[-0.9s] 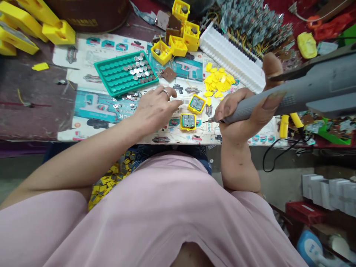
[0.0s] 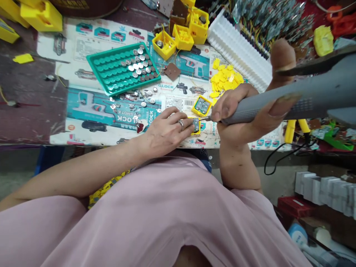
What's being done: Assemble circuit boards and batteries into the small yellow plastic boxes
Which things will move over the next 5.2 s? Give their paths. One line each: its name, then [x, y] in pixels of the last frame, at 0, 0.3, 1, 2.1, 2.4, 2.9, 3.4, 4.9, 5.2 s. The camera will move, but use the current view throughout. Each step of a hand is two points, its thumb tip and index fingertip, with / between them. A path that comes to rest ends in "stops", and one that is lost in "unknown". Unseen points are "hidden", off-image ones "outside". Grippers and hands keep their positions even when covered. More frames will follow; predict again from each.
gray electric screwdriver: [295, 98] [301, 99] [308, 96] [321, 111] [325, 109] [312, 102] [305, 102] [300, 99] [298, 99]
left hand: [189, 129]/[192, 129] [188, 129]/[197, 127] [188, 128]/[196, 123] [184, 129]/[194, 128] [182, 129]/[194, 128] [185, 134]/[192, 128] stops
right hand: [277, 92]/[277, 53] [295, 77]/[276, 60] [292, 97]/[304, 53] [298, 103]/[314, 68] [299, 111]/[316, 69] [301, 97]/[282, 62] [302, 101]/[290, 51] [294, 98]/[295, 56] [277, 103]/[290, 56]

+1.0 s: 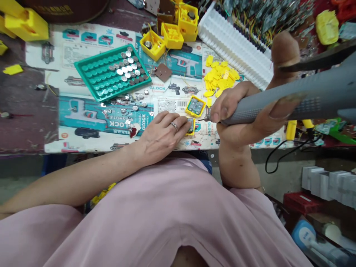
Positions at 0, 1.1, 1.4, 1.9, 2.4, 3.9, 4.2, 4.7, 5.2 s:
gray electric screwdriver: [295, 98] [315, 112] [318, 110] [303, 103] [293, 105] [286, 102] [285, 102] [286, 100] [294, 105]
left hand: [182, 131]/[191, 124] [177, 132]/[189, 130] [176, 131]/[188, 130] [179, 137]/[186, 130] [177, 134]/[187, 130] [175, 133]/[186, 127] [179, 132]/[186, 128] [176, 132]/[189, 127] [172, 132]/[186, 126]
right hand: [277, 99]/[290, 49] [289, 104]/[306, 63] [288, 114]/[306, 66] [288, 99]/[270, 59] [288, 104]/[275, 47] [277, 102]/[279, 52] [262, 106]/[274, 53] [262, 97]/[267, 49] [271, 97]/[281, 54]

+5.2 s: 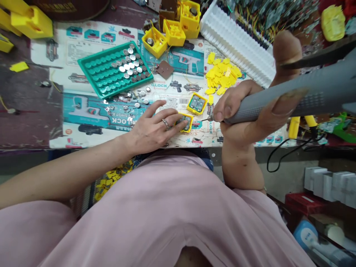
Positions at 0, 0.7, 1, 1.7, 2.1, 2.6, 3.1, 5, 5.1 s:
left hand: [173, 129]/[188, 123] [173, 132]/[187, 125] [178, 130]/[185, 119] [172, 128]/[188, 123] [175, 124]/[184, 126] [176, 127]/[187, 122] [176, 127]/[190, 122] [181, 131]/[183, 125] [182, 132]/[182, 124]
right hand: [274, 88]/[285, 44] [280, 93]/[287, 36] [286, 95]/[286, 39] [272, 87]/[278, 43] [264, 79]/[267, 43] unknown

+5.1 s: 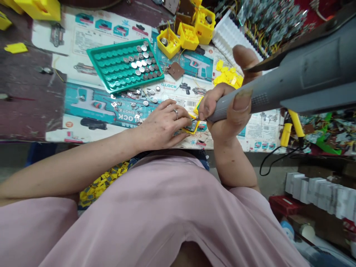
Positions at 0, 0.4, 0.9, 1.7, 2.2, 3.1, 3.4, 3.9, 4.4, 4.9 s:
gray electric screwdriver: hidden hidden hidden hidden hidden hidden [352, 150] [350, 158] stops
small yellow plastic box: [192, 125] [192, 125] [192, 123] [191, 123] [192, 123] [190, 121] [191, 124] [198, 136] [184, 137] [170, 111]
left hand: [189, 133]/[189, 125] [185, 126]/[189, 122] [183, 128]/[187, 132] [174, 131]/[184, 131] [179, 132]/[192, 129] [185, 131]/[187, 122] [191, 133]/[195, 105] [191, 140]/[206, 126] [180, 139]/[191, 126] [158, 102]/[180, 113]

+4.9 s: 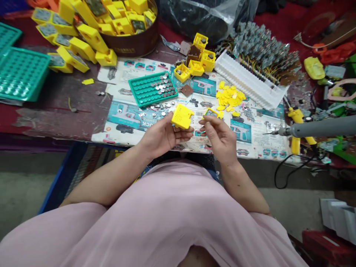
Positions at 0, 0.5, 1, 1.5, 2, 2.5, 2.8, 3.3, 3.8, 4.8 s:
small yellow plastic box: [182, 117] [182, 122] [184, 124] [189, 126] [192, 130] [187, 122] [186, 124] [184, 129] [184, 129] [187, 134]
small yellow plastic box: [211, 115] [211, 115] [211, 115] [211, 115] [211, 115] [211, 115] [211, 115] [211, 115] [210, 119] [207, 132]
left hand: [174, 109]/[190, 120] [175, 112]/[191, 124] [178, 113]/[193, 123] [189, 130]/[193, 111] [194, 137]/[194, 113] [182, 114]/[194, 116] [182, 114]/[194, 124] [183, 126]/[188, 119] [186, 137]/[181, 116] [192, 125]/[177, 127]
right hand: [207, 126]/[200, 118] [196, 131]/[196, 121] [196, 133]/[193, 128] [206, 129]/[202, 124] [194, 133]/[192, 120] [200, 133]/[202, 115] [198, 132]/[196, 119] [199, 135]/[198, 128] [205, 128]/[210, 110] [216, 120]/[208, 125]

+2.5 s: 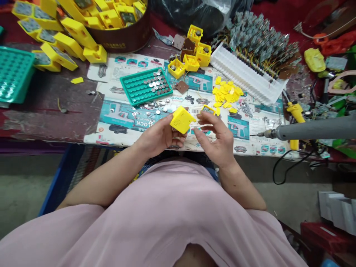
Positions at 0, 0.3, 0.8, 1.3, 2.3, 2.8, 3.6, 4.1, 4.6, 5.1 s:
gray electric screwdriver: [317, 130] [317, 130] [317, 130] [317, 130] [317, 130] [309, 130] [300, 130] [289, 98] [299, 115] [302, 127]
small yellow plastic box: [182, 120] [182, 122] [182, 128] [181, 128] [185, 133] stops
small yellow plastic box: [207, 111] [207, 111] [207, 111] [206, 117] [204, 130] [204, 131] [204, 131] [204, 131] [204, 131] [208, 129]
left hand: [176, 113]/[190, 114] [176, 112]/[190, 123] [177, 125]/[184, 117] [182, 136]/[177, 114] [188, 123]/[174, 126] [183, 121]/[176, 121] [154, 101]/[155, 103] [183, 107]/[183, 108] [196, 125]/[202, 126] [206, 134]/[203, 134]
right hand: [195, 132]/[197, 113] [193, 131]/[191, 117] [195, 133]/[193, 126] [202, 126]/[206, 107] [212, 118]/[205, 123] unknown

